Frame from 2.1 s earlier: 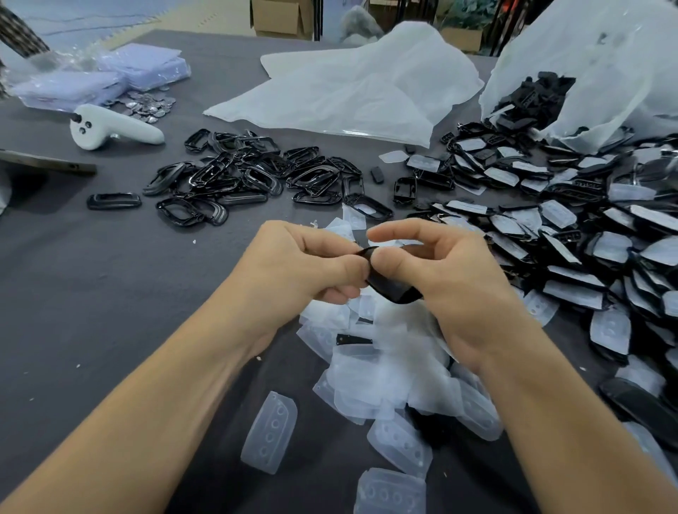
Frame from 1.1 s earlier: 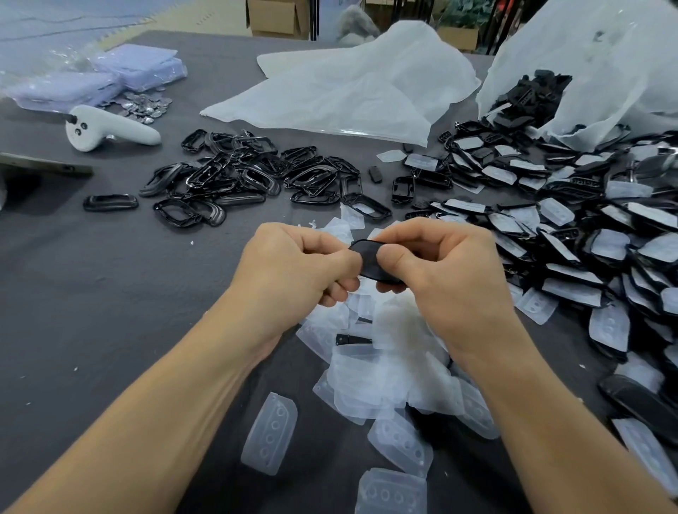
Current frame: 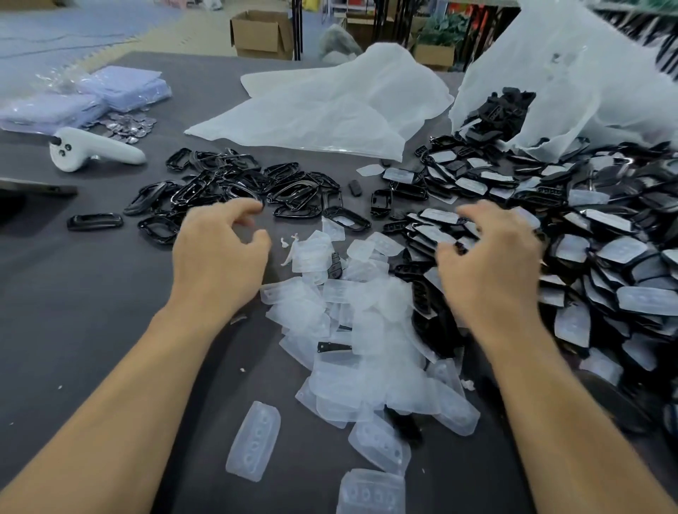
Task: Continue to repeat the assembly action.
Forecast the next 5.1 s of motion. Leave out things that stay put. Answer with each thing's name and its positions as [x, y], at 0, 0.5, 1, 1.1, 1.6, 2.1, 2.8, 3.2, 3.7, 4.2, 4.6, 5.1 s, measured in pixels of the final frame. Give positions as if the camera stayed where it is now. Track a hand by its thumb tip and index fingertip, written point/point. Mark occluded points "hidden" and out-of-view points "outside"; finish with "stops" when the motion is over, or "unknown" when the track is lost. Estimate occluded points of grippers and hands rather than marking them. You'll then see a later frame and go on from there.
glossy black key fob frame: hidden [296, 212] [273, 226] [276, 229] [283, 249] [267, 255] [274, 245] [276, 243] [300, 277] [309, 291] [320, 286] [322, 263]
black button insert: [336, 266] [336, 266] [336, 266] [336, 266] [340, 266] [337, 269] [325, 276] [332, 238] [309, 267] [312, 284] [321, 281] [323, 264]
left hand: [262, 232]/[265, 207] [294, 219]/[303, 217] [248, 215]/[260, 217] [253, 220]/[265, 227] [299, 240]/[283, 234] [269, 223]/[295, 227] [271, 235]/[279, 230] [263, 216]/[279, 236] [308, 243]/[319, 252] [312, 255]/[325, 276] [306, 305]/[339, 268] [308, 258]/[318, 259]
right hand: [441, 244]/[460, 209] [370, 263]/[354, 261] [380, 260]/[367, 251] [350, 259]/[337, 245] [324, 271]/[332, 251] [339, 269]/[340, 268] [325, 271]/[327, 264] [343, 242]/[333, 250] [317, 265]/[318, 257] [316, 269]/[314, 265] [319, 262]/[322, 254] [333, 261]/[331, 256]

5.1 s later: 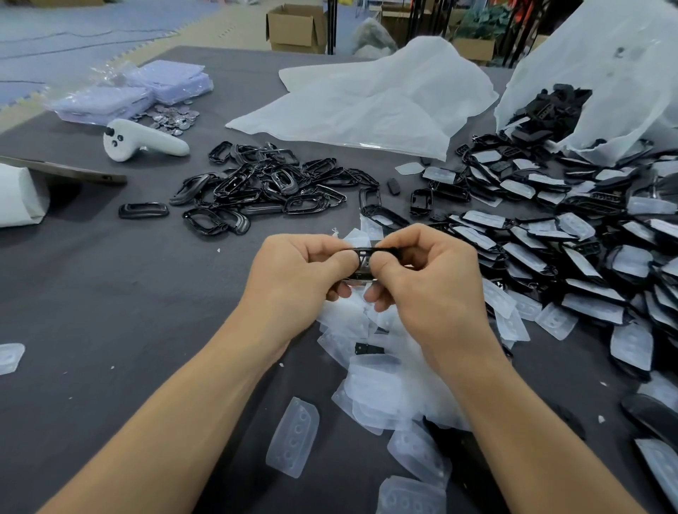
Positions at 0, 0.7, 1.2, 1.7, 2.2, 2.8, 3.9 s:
glossy black key fob frame: [366, 264] [322, 247] [313, 250] [329, 261] [338, 267] [345, 269] [351, 278]
black button insert: [366, 264] [322, 247] [313, 250] [329, 261] [338, 267] [341, 270] hidden
translucent silicone cover: hidden hidden [354, 258] [374, 243] [385, 263] [387, 255] [355, 267]
left hand: [350, 258]/[362, 259] [318, 235]/[335, 238] [309, 240]/[332, 238] [327, 249]/[349, 252] [337, 254]/[359, 259] [350, 256]/[385, 244] [366, 265]/[380, 247]
right hand: [376, 261]/[376, 257] [384, 260]/[372, 242] [358, 259]/[356, 241] [377, 242]/[376, 251] [383, 247]/[383, 271] [388, 213]/[367, 237] [355, 262]/[361, 260]

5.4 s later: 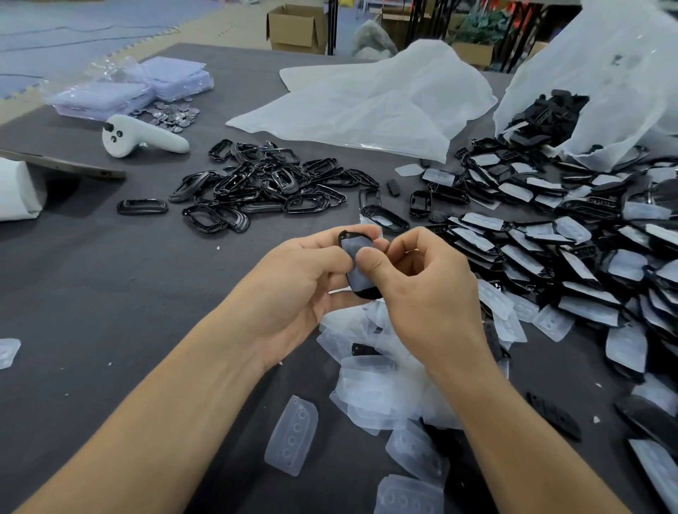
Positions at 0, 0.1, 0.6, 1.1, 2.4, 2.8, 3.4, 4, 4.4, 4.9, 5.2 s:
glossy black key fob frame: [360, 265] [354, 261] [355, 266] [361, 271] [368, 270] [368, 267] [372, 271] [371, 268] [374, 264] stops
left hand: [351, 272]/[380, 241] [343, 267]/[372, 235] [339, 252]/[357, 243] [328, 265]/[355, 257] [345, 279]/[363, 276] [347, 277]/[355, 275] [346, 278]/[366, 273] [337, 277]/[366, 265] [342, 275]/[364, 274] [338, 275]/[358, 276] [347, 269]/[363, 270]
right hand: [360, 245]/[386, 267] [358, 256]/[378, 265] [359, 267]/[365, 258] [372, 268]/[366, 258] [384, 255]/[366, 256] [374, 266]/[364, 250] [373, 259]/[369, 265] [387, 262]/[366, 254] [387, 281]/[364, 250] [384, 279]/[362, 252] [377, 262]/[369, 248]

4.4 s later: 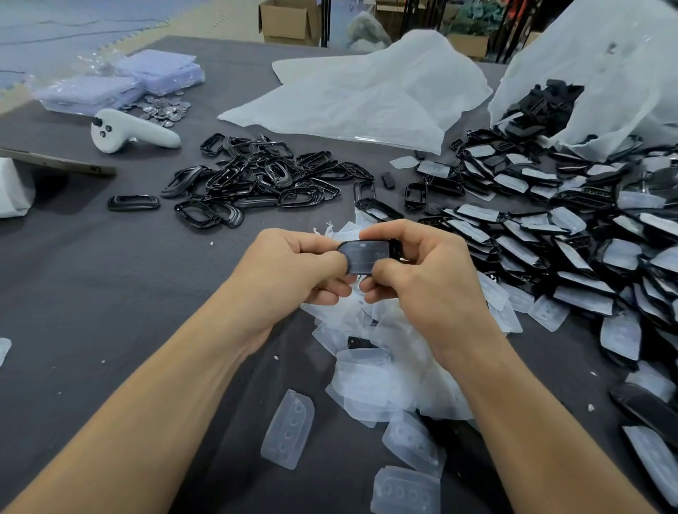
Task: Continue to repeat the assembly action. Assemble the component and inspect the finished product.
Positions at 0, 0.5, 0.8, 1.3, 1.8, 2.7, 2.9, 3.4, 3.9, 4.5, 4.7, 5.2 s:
glossy black key fob frame: [369, 256] [365, 257] [370, 255] [371, 256] [369, 258] [367, 264] [360, 261] [393, 247] hidden hidden hidden hidden
translucent silicone cover: [364, 256] [360, 257] [365, 255] [366, 256] [364, 258] [364, 264] [356, 261] [389, 246] hidden hidden hidden hidden
glossy black key fob frame: [379, 210] [379, 210] [379, 210] [379, 210] [379, 210] [379, 210] [379, 210] [379, 210] [379, 210] [368, 216] [336, 200] [278, 215]
left hand: [337, 267]/[359, 267] [333, 268]/[352, 268] [341, 262]/[358, 262] [335, 276]/[364, 264] [342, 270]/[359, 266] [347, 247]/[359, 258] [335, 246]/[348, 256] [339, 237]/[342, 254] [295, 227]/[298, 190] [365, 234]/[368, 227] [350, 199]/[351, 204] [290, 201]/[280, 210]
right hand: [382, 274]/[359, 242] [379, 272]/[356, 244] [371, 255]/[363, 240] [371, 260]/[365, 245] [366, 260]/[362, 248] [374, 256]/[362, 254] [361, 282]/[355, 245] [389, 267]/[397, 236] [409, 240]/[412, 208] [373, 266]/[363, 249] [373, 267]/[364, 255] [472, 230]/[444, 229]

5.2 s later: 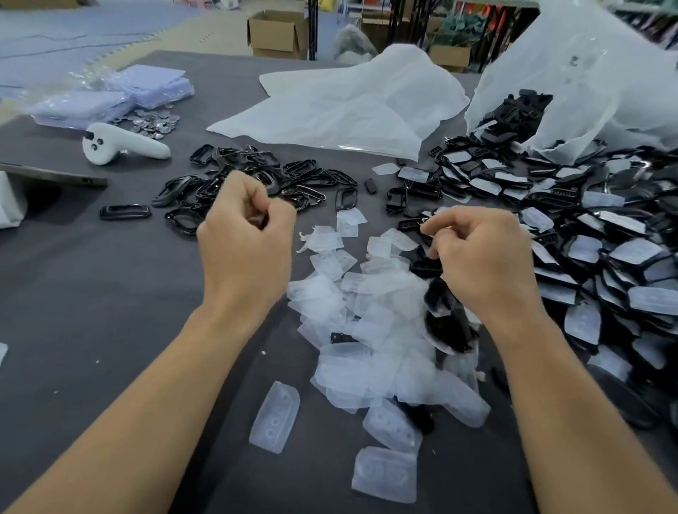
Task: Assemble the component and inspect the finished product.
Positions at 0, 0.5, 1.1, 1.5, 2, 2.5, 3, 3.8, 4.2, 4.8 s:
glossy black key fob frame: [262, 219] [277, 271] [299, 263] [299, 257] [302, 253] [315, 266] [328, 264] [323, 266] [323, 257] [327, 262]
black button insert: [343, 338] [342, 338] [341, 339] [332, 296] [346, 242] [333, 263] [335, 262] [327, 264] [327, 256] [330, 261]
left hand: [275, 207]/[265, 215] [294, 263]/[291, 277] [310, 262]/[308, 247] [290, 249]/[308, 241] [295, 244]/[301, 242] [308, 256]/[327, 250] [319, 251]/[349, 250] [342, 273]/[343, 254] [324, 263]/[324, 243] [331, 263]/[331, 256]
right hand: [445, 230]/[419, 230] [334, 341]/[336, 340] [335, 330]/[344, 325] [327, 285]/[323, 292] [348, 247]/[352, 248] [351, 272]/[337, 263] [354, 248]/[349, 251] [340, 258]/[346, 264] [344, 248]/[339, 263] [343, 257]/[340, 248]

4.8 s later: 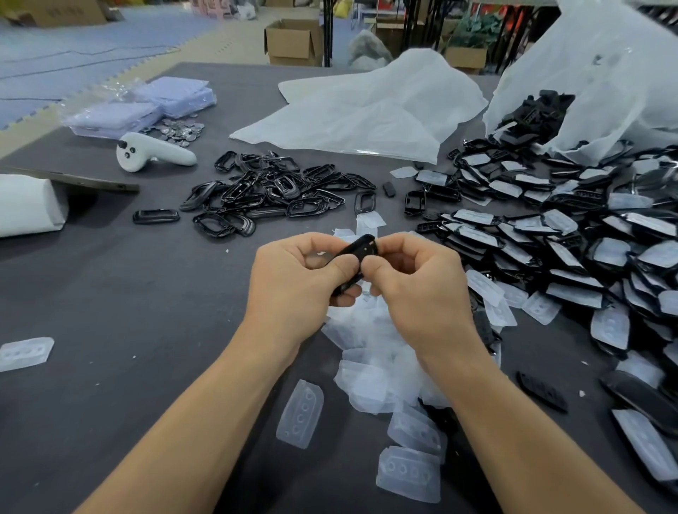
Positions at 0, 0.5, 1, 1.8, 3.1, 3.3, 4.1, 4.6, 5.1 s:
glossy black key fob frame: [352, 263] [321, 258] [301, 253] [333, 265] [343, 265] [344, 262] [352, 266] [356, 269] [347, 259]
black button insert: [352, 263] [321, 258] [301, 253] [333, 265] [343, 265] [344, 262] hidden hidden hidden
translucent silicone cover: hidden [377, 285] [375, 286] [383, 248] [361, 250] [358, 242] [351, 266] [355, 267] [347, 258]
left hand: [353, 265]/[352, 258] [317, 262]/[320, 244] [298, 254]/[309, 233] [329, 264]/[344, 247] [344, 265]/[355, 241] [349, 260]/[361, 243] [354, 304]/[378, 255] [352, 308]/[383, 262] [344, 263]/[376, 243]
right hand: [364, 259]/[362, 250] [389, 253]/[378, 248] [372, 288]/[367, 268] [373, 260]/[377, 247] [363, 252]/[370, 252] [364, 250]/[362, 257] [354, 265]/[365, 275] [359, 262]/[371, 276] [357, 254]/[363, 262]

